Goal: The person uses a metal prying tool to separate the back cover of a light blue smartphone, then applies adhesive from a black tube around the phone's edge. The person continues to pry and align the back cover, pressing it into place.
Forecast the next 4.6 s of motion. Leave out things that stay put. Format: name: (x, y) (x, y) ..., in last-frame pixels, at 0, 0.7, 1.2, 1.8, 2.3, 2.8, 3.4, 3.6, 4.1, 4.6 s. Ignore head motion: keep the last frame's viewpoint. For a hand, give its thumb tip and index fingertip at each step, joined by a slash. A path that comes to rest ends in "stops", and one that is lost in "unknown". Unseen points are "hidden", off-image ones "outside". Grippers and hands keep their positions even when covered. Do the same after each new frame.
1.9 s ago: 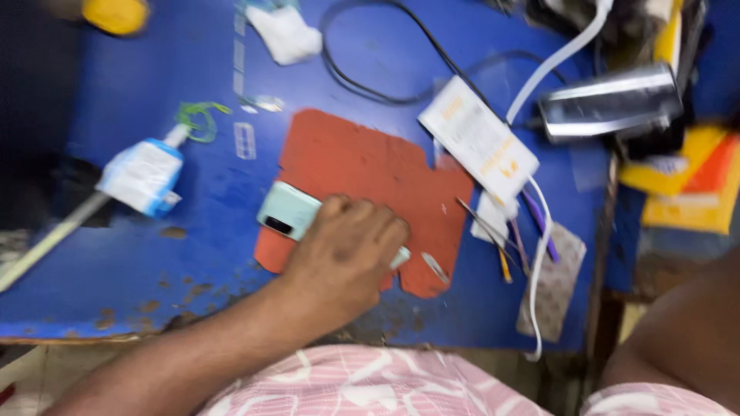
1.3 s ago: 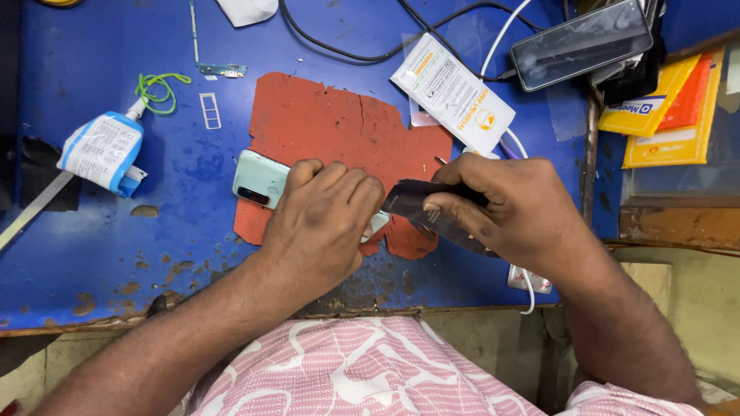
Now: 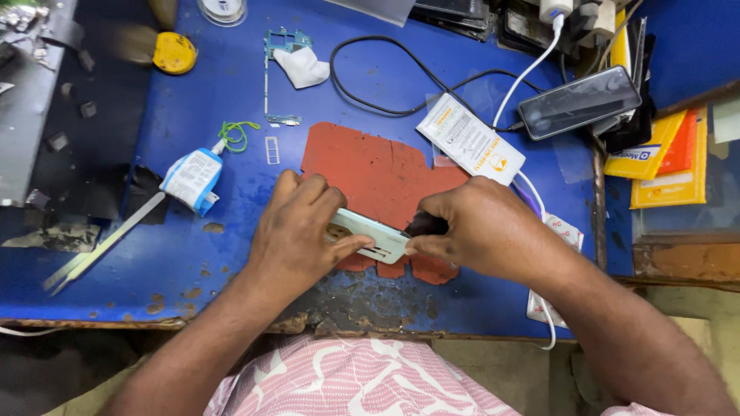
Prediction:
light blue smartphone: (347, 229) (374, 232) (365, 232) (356, 229) (354, 258) (338, 334) (342, 344) (343, 347) (355, 356) (359, 338)
light blue back cover with cartoon sticker: (349, 232) (375, 235) (366, 236) (359, 233) (355, 262) (339, 339) (342, 349) (343, 352) (355, 360) (360, 343)
thin black prying card with gold lettering: (430, 224) (435, 221) (403, 214) (357, 190) (425, 239) (405, 310) (409, 323) (413, 327) (419, 326) (421, 287)
left hand: (367, 247)/(339, 210) (382, 250)/(357, 215) (372, 251)/(350, 219) (364, 242)/(343, 189) (354, 228)/(355, 207) (336, 291)/(346, 283) (334, 311)/(342, 302) (340, 317)/(348, 309) (359, 329)/(366, 321) (301, 294)/(383, 269)
right hand: (416, 248)/(421, 225) (423, 240)/(432, 228) (392, 235)/(402, 222) (349, 215)/(359, 206) (405, 240)/(406, 230) (379, 316)/(382, 311) (373, 330)/(377, 325) (374, 331)/(379, 325) (378, 324)/(389, 316) (391, 299)/(396, 287)

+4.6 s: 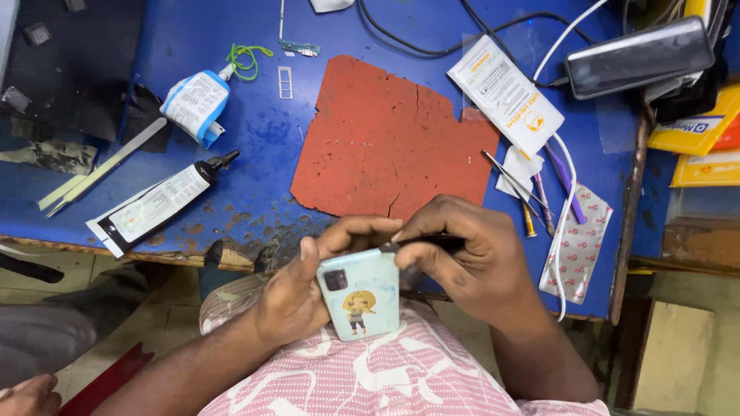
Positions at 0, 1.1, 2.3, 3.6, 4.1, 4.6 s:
light blue smartphone: (361, 291) (380, 290) (352, 244) (340, 202) (342, 203) (362, 163)
light blue back cover with cartoon sticker: (362, 296) (380, 294) (353, 249) (343, 205) (345, 206) (359, 177)
thin black prying card with gold lettering: (434, 244) (414, 219) (465, 138) (446, 132) stops
left hand: (304, 239)/(392, 225) (345, 233)/(415, 234) (302, 178)/(374, 177) (284, 138)/(354, 138) (294, 134)/(353, 138) (313, 159)/(335, 130)
right hand: (399, 256)/(405, 244) (407, 255)/(401, 221) (444, 126)/(471, 89) (378, 226)/(382, 231) (372, 222)/(384, 233) (401, 198)/(416, 183)

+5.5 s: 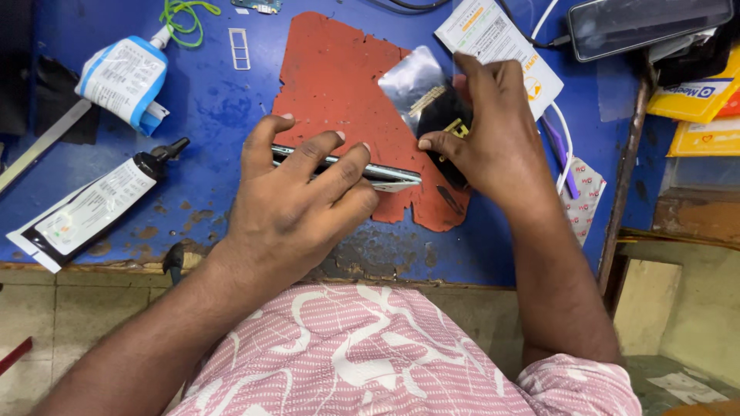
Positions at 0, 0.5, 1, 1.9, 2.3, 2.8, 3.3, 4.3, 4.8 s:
light blue smartphone: (345, 165) (346, 158) (347, 159) (350, 152) (346, 150) (345, 144) (346, 156) (343, 150) (348, 136)
light blue back cover with cartoon sticker: (347, 174) (349, 168) (349, 169) (350, 163) (346, 163) (347, 160) (348, 169) (345, 170) (351, 143)
thin black prying card with gold lettering: (434, 116) (447, 176) (411, 176) (458, 185) (427, 177) (440, 177) (428, 180) (434, 225) (446, 202)
left hand: (363, 195)/(351, 198) (360, 192)/(353, 189) (363, 190)/(353, 191) (362, 179)/(358, 175) (356, 179)/(356, 177) (359, 173)/(352, 172) (352, 176)/(352, 173) (349, 178)/(350, 173) (344, 191)/(353, 115)
right hand: (422, 148)/(461, 61) (467, 186)/(458, 159) (449, 185)/(452, 167) (438, 197)/(452, 180) (424, 200)/(418, 155) (425, 206)/(426, 146) (416, 197)/(427, 183) (407, 206)/(424, 199) (402, 180)/(405, 168)

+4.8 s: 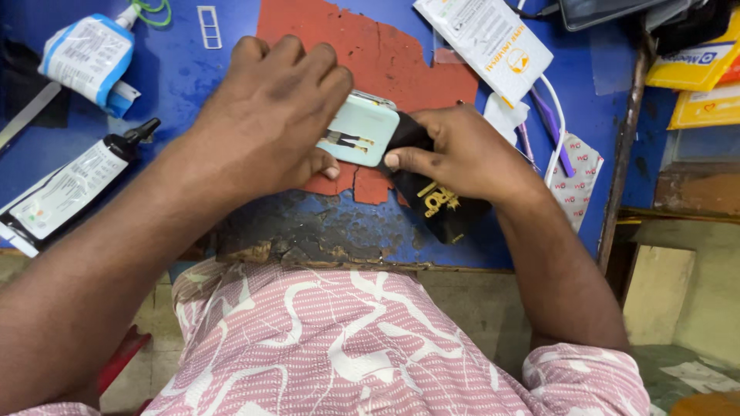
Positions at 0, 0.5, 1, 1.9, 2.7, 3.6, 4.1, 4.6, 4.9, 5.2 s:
light blue smartphone: (330, 116) (330, 111) (355, 79) (345, 105) (354, 95) (373, 116) (354, 121) (321, 128) stops
light blue back cover with cartoon sticker: (333, 122) (334, 119) (355, 95) (345, 125) (346, 131) (363, 144) (358, 143) (335, 142) (340, 153) (342, 163)
thin black prying card with gold lettering: (434, 183) (415, 220) (449, 167) (437, 169) (407, 197) (413, 215) (479, 126) (486, 145) stops
left hand: (329, 173)/(333, 93) (333, 173)/(328, 84) (364, 127)/(333, 76) (340, 133)/(345, 115) (333, 130)/(334, 108) (324, 162)/(326, 128) (331, 160)/(331, 131) (210, 54)/(341, 48) (219, 42)/(349, 59) (223, 41)/(352, 73)
right hand: (388, 161)/(392, 149) (377, 194)/(383, 177) (421, 135)/(420, 119) (414, 135)/(421, 119) (379, 158)/(382, 148) (388, 184)/(394, 172) (429, 140)/(476, 74) (355, 146)/(359, 125) (346, 154)/(346, 136) (343, 165)/(349, 156)

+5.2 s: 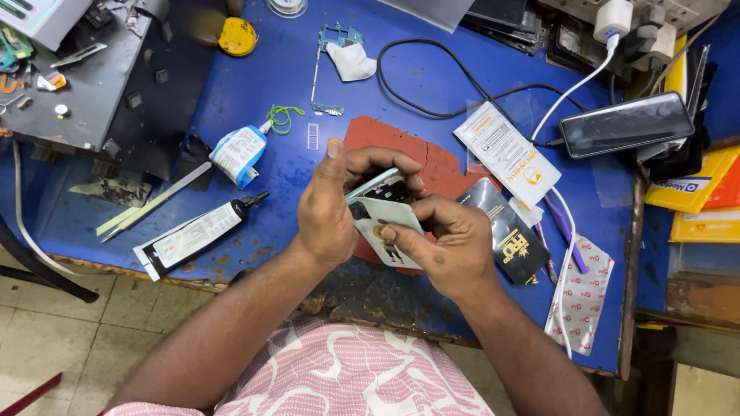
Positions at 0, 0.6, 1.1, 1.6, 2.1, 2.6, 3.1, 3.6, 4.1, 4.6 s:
light blue smartphone: (378, 206) (378, 210) (394, 203) (385, 216) (384, 222) (384, 224) (386, 220) (390, 225) (390, 225) (371, 203)
light blue back cover with cartoon sticker: (388, 232) (378, 235) (402, 217) (397, 234) (401, 244) (409, 247) (413, 239) (417, 247) (425, 253) (563, 312)
left hand: (327, 142)/(406, 169) (322, 144)/(404, 174) (345, 158)/(416, 134) (354, 176)/(410, 149) (359, 183)/(412, 156) (364, 189)/(413, 155) (376, 199)/(406, 144) (380, 202)/(412, 153) (383, 205)/(415, 157) (354, 186)/(390, 134)
right hand: (388, 234)/(394, 228) (382, 248)/(392, 245) (410, 202)/(415, 185) (380, 229)/(388, 194) (388, 234)/(391, 195) (401, 236)/(394, 187) (404, 217)/(406, 179) (412, 226)/(410, 187) (425, 233)/(416, 190) (566, 295)/(551, 229)

